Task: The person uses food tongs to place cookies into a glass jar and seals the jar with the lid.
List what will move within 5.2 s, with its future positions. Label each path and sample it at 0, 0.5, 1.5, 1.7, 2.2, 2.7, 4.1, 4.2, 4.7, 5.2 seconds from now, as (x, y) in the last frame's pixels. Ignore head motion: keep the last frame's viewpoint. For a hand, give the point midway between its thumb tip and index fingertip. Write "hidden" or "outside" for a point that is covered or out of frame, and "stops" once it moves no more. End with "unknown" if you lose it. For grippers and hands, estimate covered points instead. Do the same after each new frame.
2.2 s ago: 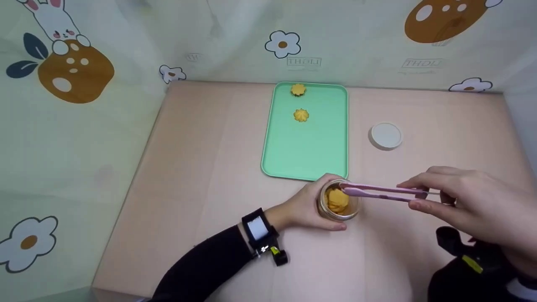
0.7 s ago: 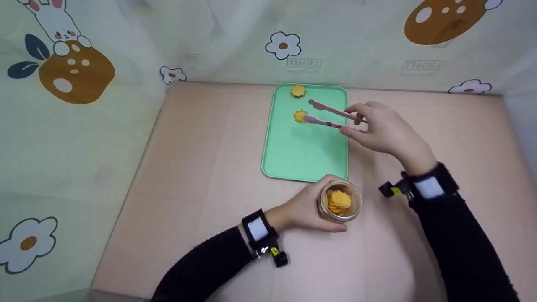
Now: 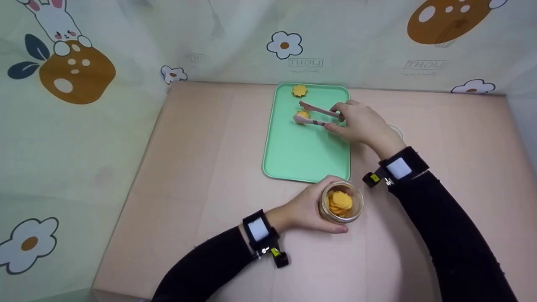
pink food tongs: (329, 119) (330, 118) (336, 125) (339, 126) (363, 133) (386, 179) (373, 138) (365, 126) (341, 89) (330, 93)
yellow flower-shaped cookie: (303, 116) (305, 114) (310, 119) (313, 120) (320, 127) (333, 179) (335, 197) stops
right hand: (326, 122) (327, 121) (335, 130) (339, 132) (364, 143) (391, 186) (381, 147) (371, 134) (340, 95) (325, 95)

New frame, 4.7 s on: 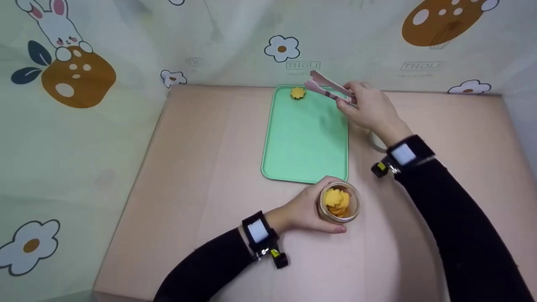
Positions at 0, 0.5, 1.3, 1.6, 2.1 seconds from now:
pink food tongs: (338, 91) (327, 95) (321, 101) (321, 102) (358, 118)
yellow flower-shaped cookie: (298, 93) (298, 93) (298, 92) (299, 94) (318, 113)
right hand: (337, 97) (323, 97) (320, 103) (320, 104) (357, 123)

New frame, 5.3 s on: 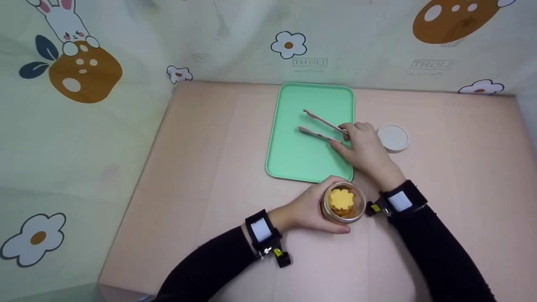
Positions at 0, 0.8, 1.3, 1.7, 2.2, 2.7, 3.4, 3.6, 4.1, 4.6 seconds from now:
white round jar lid: (393, 138) (392, 136) (392, 136) (383, 131) (355, 197) (350, 202) (343, 198) (342, 198) (346, 203) (345, 203)
right hand: (332, 137) (379, 130) (380, 134) (369, 131) (341, 205) (336, 214) (328, 203) (328, 201) (330, 209) (328, 209)

